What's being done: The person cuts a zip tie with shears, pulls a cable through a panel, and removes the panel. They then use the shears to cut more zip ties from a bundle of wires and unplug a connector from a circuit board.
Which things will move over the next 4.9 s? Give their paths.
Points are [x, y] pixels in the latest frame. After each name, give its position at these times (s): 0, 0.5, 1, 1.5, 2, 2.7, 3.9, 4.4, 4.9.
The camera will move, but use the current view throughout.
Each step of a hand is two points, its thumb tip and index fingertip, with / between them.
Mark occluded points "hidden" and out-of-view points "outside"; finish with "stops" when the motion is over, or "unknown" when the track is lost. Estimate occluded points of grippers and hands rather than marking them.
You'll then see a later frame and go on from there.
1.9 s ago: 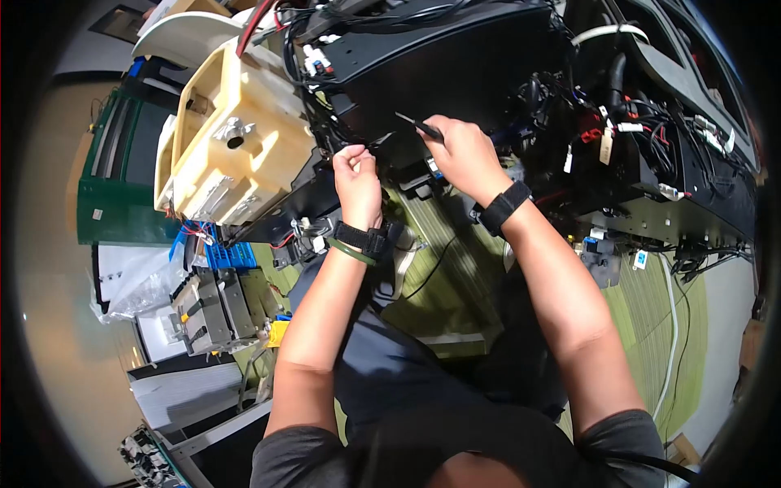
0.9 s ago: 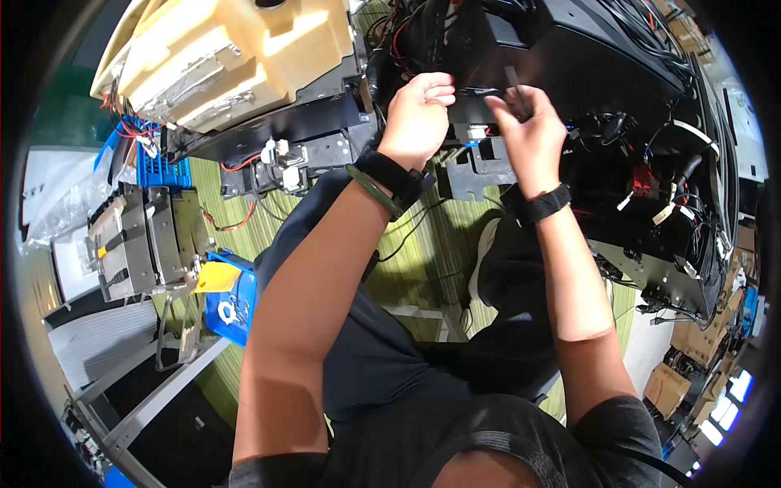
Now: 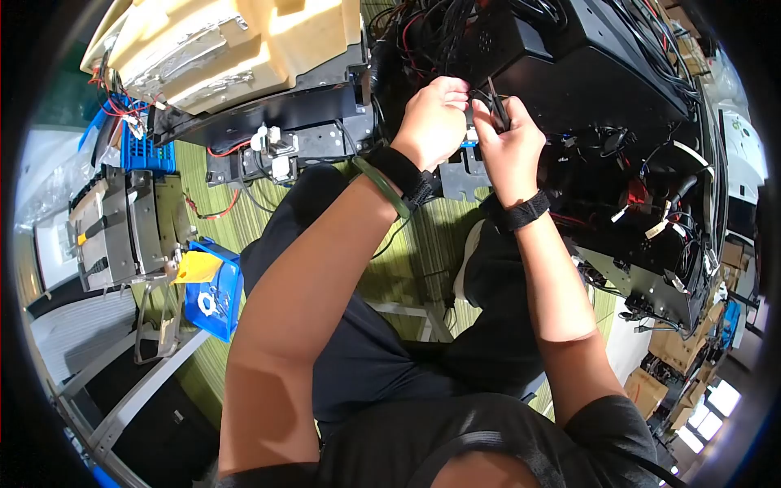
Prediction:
slim black pointed hand tool: [498, 106] [490, 108] [484, 94] [524, 190] [524, 292] [612, 221] [579, 135] [577, 135] [565, 132]
black metal cover panel: [580, 91] [580, 91] [577, 92] [584, 125] [617, 191] [627, 227] [640, 222] stops
left hand: [451, 110]/[466, 86] [450, 107]/[466, 88] [447, 107]/[469, 90] [461, 136]/[481, 131] [543, 238]/[544, 243] [592, 259]/[601, 259] [550, 122]/[549, 109] [550, 129]/[546, 119] [560, 157]/[548, 143]
right hand: [476, 111]/[497, 121] [473, 119]/[489, 116] [463, 100]/[489, 102] [511, 199]/[530, 196] [511, 298]/[531, 282] [595, 227]/[607, 210] [582, 146]/[581, 143] [579, 147]/[582, 142] [562, 139]/[568, 131]

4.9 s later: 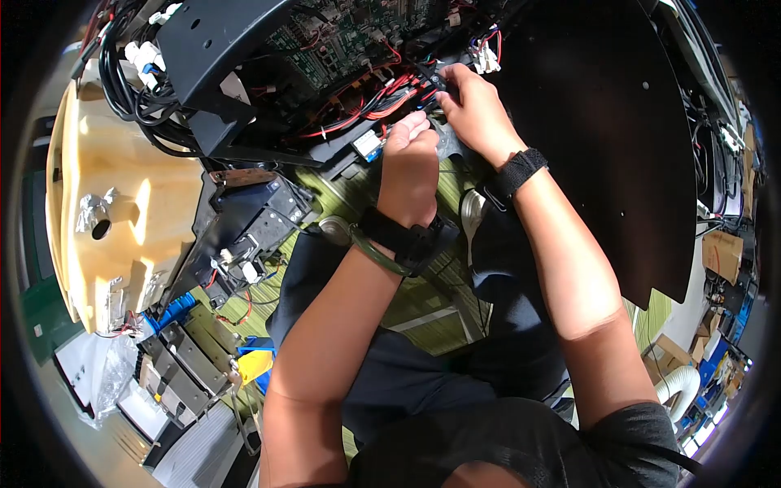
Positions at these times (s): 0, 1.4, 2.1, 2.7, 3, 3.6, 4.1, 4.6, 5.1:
slim black pointed hand tool: [439, 83] [429, 80] [431, 81] [429, 81] [426, 78] [427, 75] [429, 78] [425, 79] [422, 81]
left hand: [436, 130]/[424, 114] [446, 116]/[450, 106] [441, 117]/[443, 101] [438, 116]/[441, 100] [439, 115]/[444, 98] [440, 125]/[440, 109] [439, 125]/[437, 108] [435, 121]/[433, 104] [446, 118]/[452, 107]
right hand: [440, 94]/[444, 77] [434, 92]/[438, 80] [429, 92]/[434, 75] [431, 89]/[436, 77] [431, 83]/[435, 80] [429, 79]/[434, 70] [428, 87]/[434, 77] [423, 88]/[428, 74] [422, 91]/[421, 75]

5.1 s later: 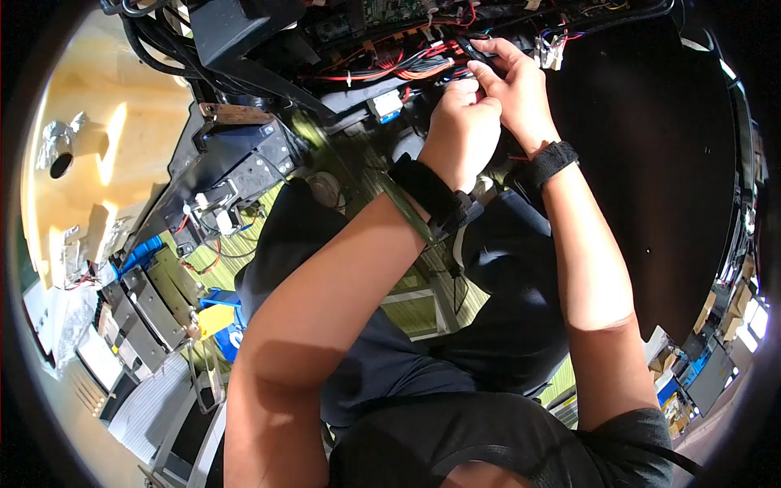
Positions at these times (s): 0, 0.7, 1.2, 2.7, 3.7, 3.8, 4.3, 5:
slim black pointed hand tool: [476, 54] [468, 52] [465, 55] [511, 50] [438, 60] stops
left hand: [502, 102]/[506, 92] [491, 99]/[500, 90] [487, 101]/[494, 98] [493, 64]/[498, 75] [452, 75]/[468, 80] [446, 70]/[464, 77] [457, 78]/[470, 78] [458, 81]/[468, 80]
right hand: [473, 64]/[476, 47] [469, 62]/[473, 46] [465, 68]/[467, 56] [497, 66]/[509, 67] [455, 33]/[444, 33] [453, 33]/[443, 34] [460, 42]/[459, 50] [454, 36]/[444, 37]

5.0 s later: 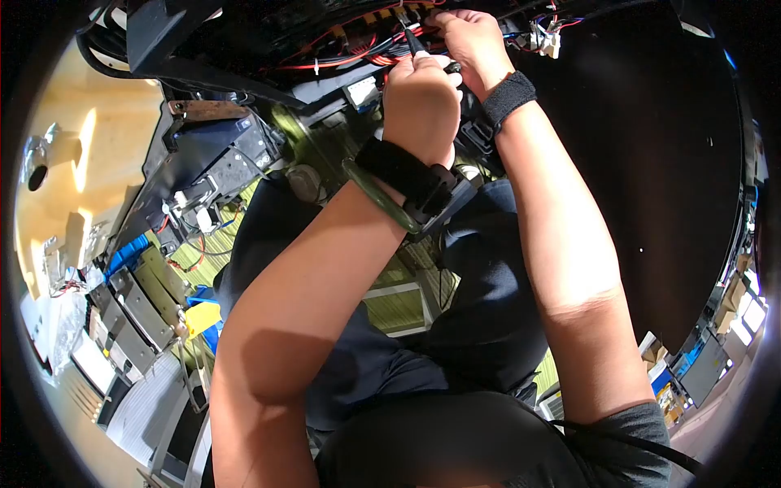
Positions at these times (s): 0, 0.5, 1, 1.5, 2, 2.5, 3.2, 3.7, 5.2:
slim black pointed hand tool: [412, 41] [396, 39] [393, 42] [388, 44] [359, 61] [369, 52] [363, 50] [352, 47] [359, 40]
left hand: [434, 64]/[447, 63] [419, 55]/[437, 63] [406, 54]/[424, 61] [403, 45]/[429, 63] [379, 73]/[408, 91] [380, 52]/[416, 71] [377, 50]/[411, 67] [366, 51]/[405, 77] [374, 37]/[406, 55]
right hand: [433, 18]/[422, 20] [432, 14]/[424, 15] [439, 17]/[434, 28] [426, 13]/[420, 28] [412, 17]/[416, 25] [421, 20]/[422, 30] [416, 14]/[422, 24] [413, 10]/[417, 19] [415, 19]/[421, 26]

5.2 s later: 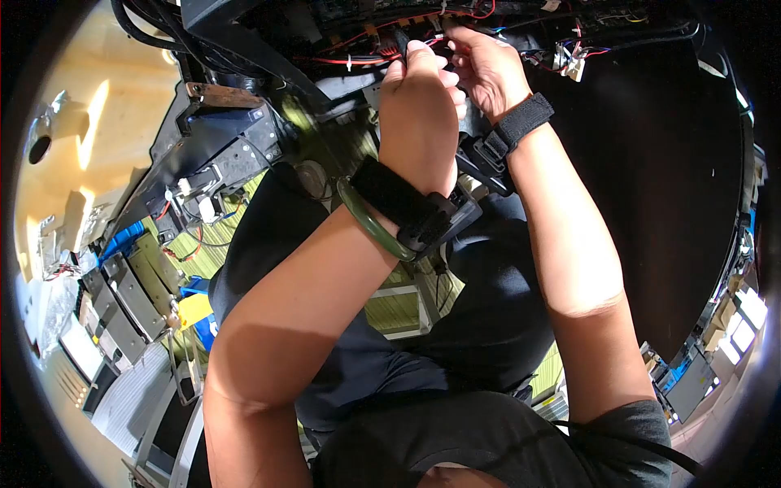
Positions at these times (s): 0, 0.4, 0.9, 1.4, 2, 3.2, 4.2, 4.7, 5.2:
slim black pointed hand tool: [402, 43] [405, 42] [419, 45] [416, 44] [418, 45] [416, 45] [407, 42] [403, 46] [399, 50]
left hand: [418, 42]/[445, 63] [420, 42]/[447, 64] [434, 46]/[458, 67] [431, 45]/[456, 63] [436, 47]/[458, 67] [432, 45]/[454, 66] [423, 42]/[446, 63] [415, 46]/[440, 66] [416, 53]/[438, 73]
right hand: [448, 28]/[453, 35] [440, 27]/[441, 34] [438, 29]/[438, 34] [440, 30]/[441, 34] [440, 35]/[446, 40] [441, 27]/[448, 35] [437, 24]/[448, 33] [449, 38]/[453, 47] [431, 36]/[436, 37]

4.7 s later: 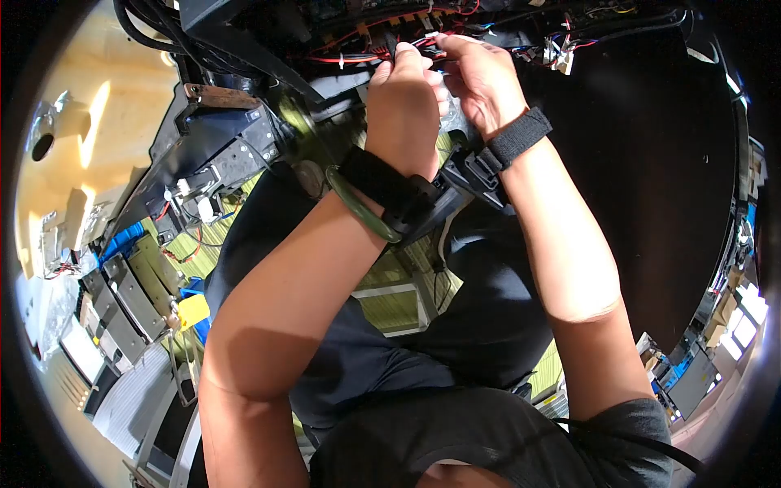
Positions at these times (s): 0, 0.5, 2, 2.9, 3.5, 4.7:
slim black pointed hand tool: [392, 44] [388, 48] [378, 49] [369, 51] [362, 52] [384, 51]
thin wire with small white connector: [431, 35] [415, 37] hidden hidden hidden hidden
right hand: [439, 36]/[442, 45] [421, 34]/[426, 35] [408, 38]/[409, 52] [405, 38]/[407, 53] [407, 35]/[405, 46] [402, 34]/[408, 34]

